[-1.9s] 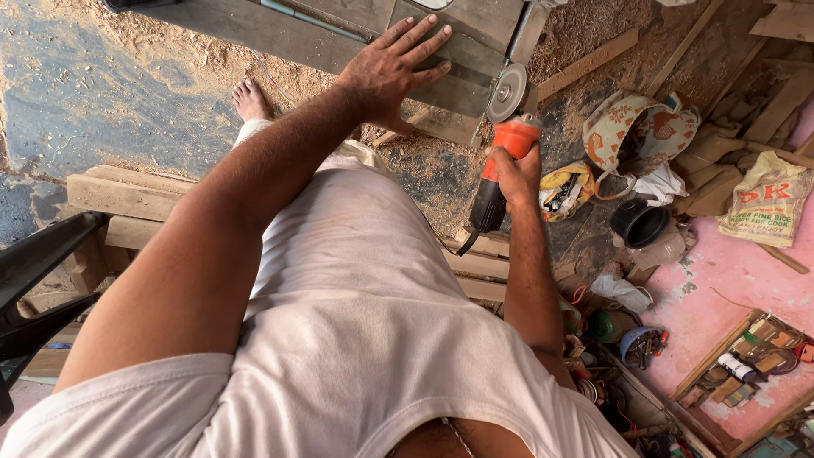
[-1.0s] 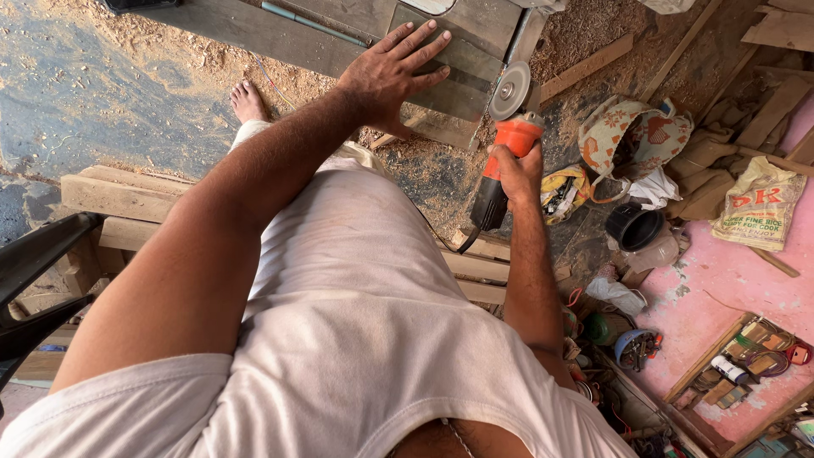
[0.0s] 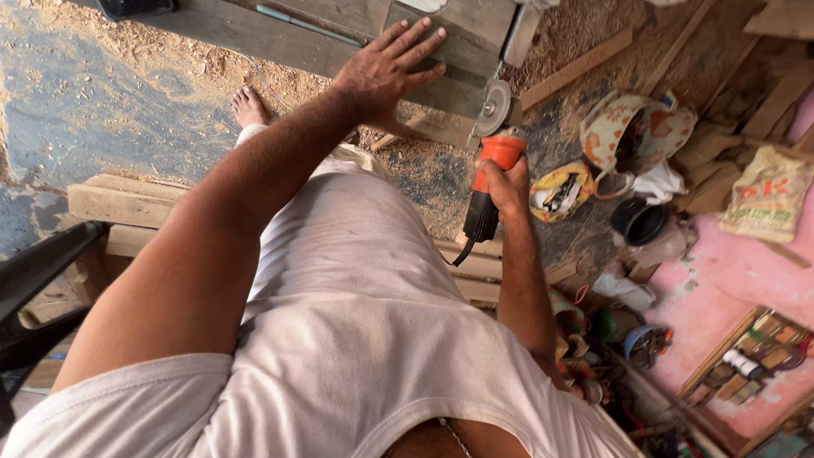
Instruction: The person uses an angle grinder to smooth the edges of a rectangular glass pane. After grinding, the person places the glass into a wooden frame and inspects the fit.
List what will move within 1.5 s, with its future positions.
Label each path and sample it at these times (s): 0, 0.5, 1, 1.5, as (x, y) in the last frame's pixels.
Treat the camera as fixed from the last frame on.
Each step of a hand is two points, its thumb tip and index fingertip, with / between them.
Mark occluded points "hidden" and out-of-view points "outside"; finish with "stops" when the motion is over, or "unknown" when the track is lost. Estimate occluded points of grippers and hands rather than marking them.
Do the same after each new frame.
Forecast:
orange and black angle grinder: (493, 168) (471, 213) (473, 246) (472, 249)
rectangular glass pane: (436, 71) (433, 82) (423, 80) (412, 93)
left hand: (416, 142)/(444, 68) (403, 136)/(444, 64) (412, 134)/(409, 147) (388, 108)/(390, 113)
right hand: (481, 164)/(498, 146) (457, 210)/(477, 195) (465, 237)/(475, 228) (464, 241)/(477, 231)

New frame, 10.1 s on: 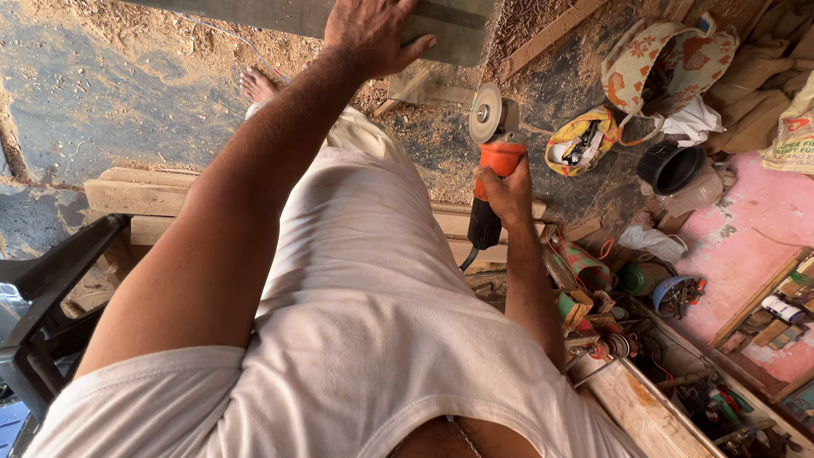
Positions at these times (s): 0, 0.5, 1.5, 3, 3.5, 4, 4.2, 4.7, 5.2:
orange and black angle grinder: (495, 172) (496, 168) (498, 159) (500, 153) (500, 151) (503, 144) (506, 140) (508, 134) (508, 132)
right hand: (479, 170)/(501, 147) (481, 166)/(503, 143) (483, 157)/(505, 134) (485, 151)/(505, 129) (485, 148)/(505, 126) (488, 142)/(508, 120) (491, 140)/(510, 118) (493, 135)/(512, 112) (493, 131)/(512, 108)

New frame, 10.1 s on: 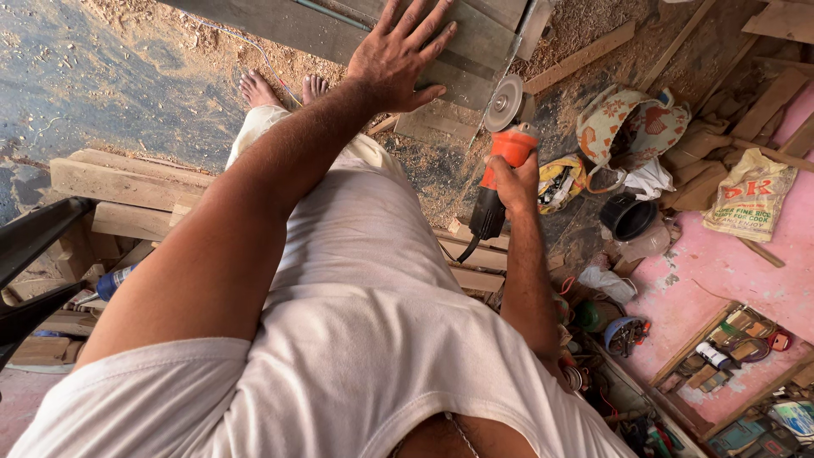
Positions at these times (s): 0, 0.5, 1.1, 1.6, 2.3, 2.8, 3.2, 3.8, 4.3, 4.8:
orange and black angle grinder: (501, 162) (505, 157) (504, 156) (508, 150) (510, 147) (504, 152) (509, 145) (505, 150) stops
right hand: (490, 159)/(508, 142) (492, 155)/(512, 138) (493, 154)/(511, 138) (497, 149)/(516, 133) (498, 144)/(517, 129) (491, 148)/(511, 134) (497, 141)/(517, 126) (495, 147)/(515, 132) stops

